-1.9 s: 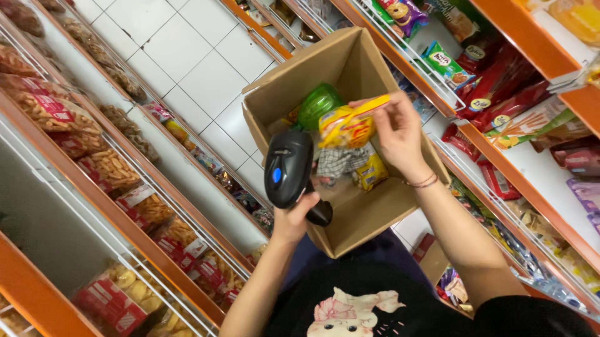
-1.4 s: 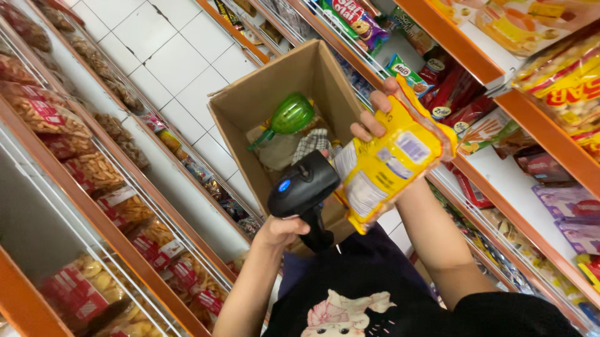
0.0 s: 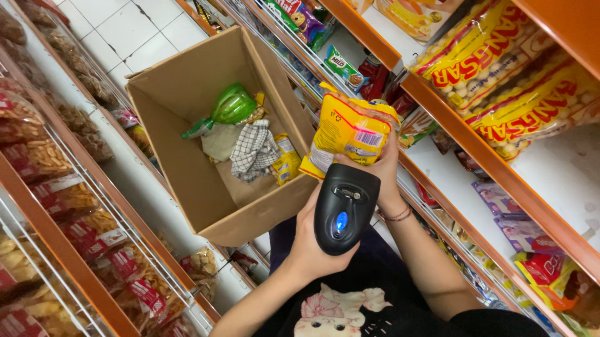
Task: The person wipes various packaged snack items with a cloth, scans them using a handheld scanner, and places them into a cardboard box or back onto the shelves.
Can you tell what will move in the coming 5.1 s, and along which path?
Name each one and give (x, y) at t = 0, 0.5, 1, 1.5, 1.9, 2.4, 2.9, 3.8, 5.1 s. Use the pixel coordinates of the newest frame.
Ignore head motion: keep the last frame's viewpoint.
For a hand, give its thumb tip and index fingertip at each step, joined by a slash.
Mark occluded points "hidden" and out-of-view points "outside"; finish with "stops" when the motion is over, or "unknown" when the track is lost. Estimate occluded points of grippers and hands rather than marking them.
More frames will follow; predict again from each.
black handheld barcode scanner: (345, 209) (324, 195) (254, 105) (266, 126) (269, 138) stops
yellow Gangsar peanut bag: (351, 136) (332, 122) (311, 94) (262, 93) (283, 98) (438, 117) outside outside (593, 128)
left hand: (357, 238)/(349, 195) (331, 219)/(326, 190) (255, 132)/(246, 109) (269, 140)/(259, 130) (275, 137)/(292, 114) (388, 172)/(400, 123) (493, 151)/(515, 123) (537, 138)/(554, 97) (472, 147)/(508, 107)
right hand: (336, 155)/(366, 116) (325, 144)/(352, 106) (311, 120)/(344, 87) (286, 131)/(300, 102) (299, 141)/(277, 138) (405, 183)/(447, 151) (533, 180)/outside (546, 167)/(582, 160) (481, 153)/(535, 131)

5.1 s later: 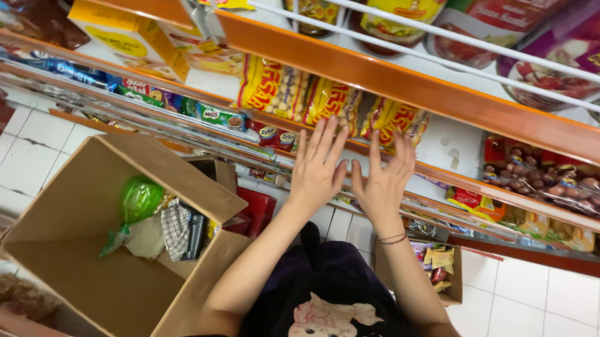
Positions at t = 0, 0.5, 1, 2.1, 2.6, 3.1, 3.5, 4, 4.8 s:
yellow Gangsar peanut bag: hidden hidden hidden (178, 197) (175, 196) (107, 197) (110, 205) (120, 220) (177, 159)
green spray bottle: (139, 202) (139, 202) (134, 202) (146, 251) (173, 254) stops
olive-beige cloth: (145, 238) (145, 238) (145, 238) (145, 238) (145, 238) (145, 238) hidden hidden (162, 240)
left hand: (343, 163)/(344, 126) (257, 215)/(245, 191) (167, 192)/(159, 176) (174, 250)/(171, 243) (211, 242)/(211, 234) (121, 206)/(71, 170) (100, 199)/(103, 187) (76, 200)/(71, 203) (179, 211)/(178, 213)
right hand: (355, 163)/(376, 132) (285, 190)/(282, 170) (170, 202)/(159, 191) (196, 185)/(199, 184) (189, 183)/(188, 178) (123, 195)/(120, 188) (124, 223)/(120, 182) (150, 235)/(139, 197) (182, 142)/(172, 155)

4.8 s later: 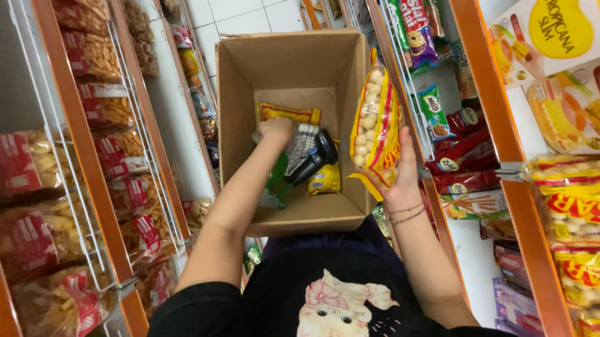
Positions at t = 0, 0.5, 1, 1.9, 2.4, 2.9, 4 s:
yellow Gangsar peanut bag: (377, 128) (373, 135) (361, 145) (375, 132) (360, 123) (405, 110) (393, 143)
olive-beige cloth: (260, 137) (261, 140) (297, 120) (363, 103) (402, 133) (357, 195) (382, 228)
left hand: (290, 127)/(285, 126) (285, 145)/(286, 136) (304, 105)/(298, 100) (350, 136)/(357, 101) (381, 158)/(392, 124) (343, 199)/(356, 180) (337, 208)/(344, 179)
right hand: (405, 127)/(375, 117) (399, 125)/(368, 116) (395, 125)/(371, 109) (412, 128)/(384, 115) (403, 126)/(375, 112) (486, 95)/(453, 70) (443, 126)/(405, 104)

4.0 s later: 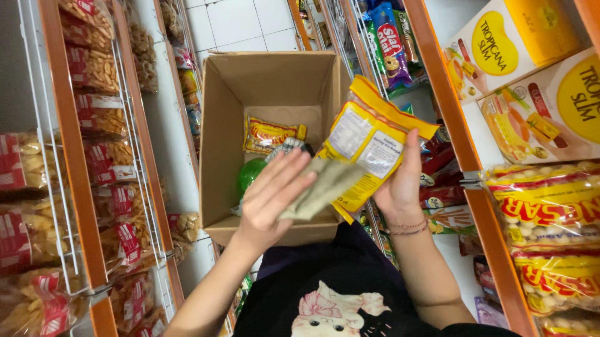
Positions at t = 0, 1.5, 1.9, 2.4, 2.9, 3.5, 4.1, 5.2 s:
yellow Gangsar peanut bag: (369, 148) (385, 139) (369, 156) (371, 161) (372, 160) (371, 169) (388, 137) (355, 172)
olive-beige cloth: (323, 187) (227, 141) (253, 120) stops
white checkered cloth: (289, 147) (289, 147) (289, 147) (283, 162) (263, 58) (291, 140) (267, 179) (283, 136)
left hand: (310, 201)/(316, 171) (290, 177)/(301, 165) (290, 141)/(298, 132) (292, 166)/(295, 160) (275, 140)/(282, 115) (339, 193)/(342, 155) (272, 193)/(265, 160) (341, 193)/(338, 158)
right hand: (413, 131)/(380, 112) (434, 128)/(400, 103) (418, 140)/(378, 118) (416, 148)/(390, 128) (410, 146)/(386, 129) (395, 149)/(360, 137) (463, 134)/(408, 99) (359, 170)/(342, 145)

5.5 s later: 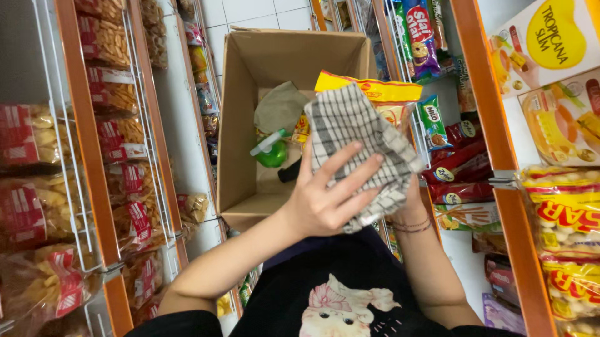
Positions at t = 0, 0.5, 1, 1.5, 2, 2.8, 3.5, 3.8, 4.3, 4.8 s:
black handheld barcode scanner: (292, 170) (292, 170) (314, 147) (313, 146) (297, 93) (292, 192) (362, 278) outside outside outside
yellow Gangsar peanut bag: (370, 117) (372, 164) (404, 169) (383, 164) (388, 122) (406, 154) (361, 251) (410, 326) outside outside
white checkered cloth: (361, 153) (294, 91) (306, 123) stops
left hand: (369, 195)/(376, 183) (327, 114)/(312, 101) (308, 155)/(309, 154) (313, 175)/(299, 153) (308, 162)/(298, 137) (293, 235)/(299, 196) (272, 235)/(322, 213) (317, 318)/(384, 284) outside outside
right hand: (394, 144)/(366, 129) (408, 159)/(377, 148) (432, 141)/(379, 125) (399, 154)/(359, 142) (412, 142)/(370, 122) (375, 166)/(414, 157) (345, 277)/(411, 267) outside/(418, 308) outside outside

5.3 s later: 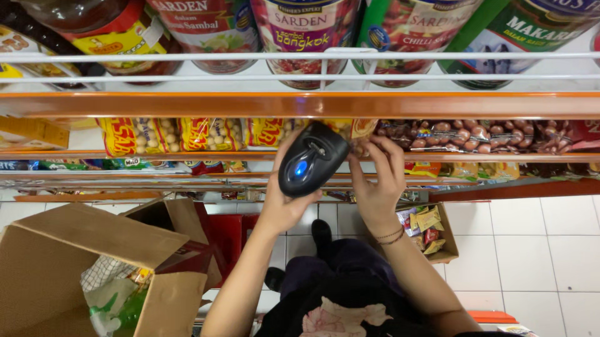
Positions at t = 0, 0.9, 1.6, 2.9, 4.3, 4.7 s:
black handheld barcode scanner: (312, 160) (281, 159) (71, 284) (70, 290) (11, 311) (35, 309)
yellow Gangsar peanut bag: hidden hidden hidden (216, 226) (104, 207) (108, 185)
left hand: (322, 195)/(305, 135) (306, 180)/(299, 171) (108, 278)/(90, 278) (84, 286)/(76, 285) (46, 305)/(31, 294) (54, 310)/(31, 301)
right hand: (353, 157)/(366, 142) (347, 177)/(348, 160) (160, 235)/(145, 230) (161, 240)/(166, 233) (34, 258)/(33, 227) (43, 227)/(42, 201)

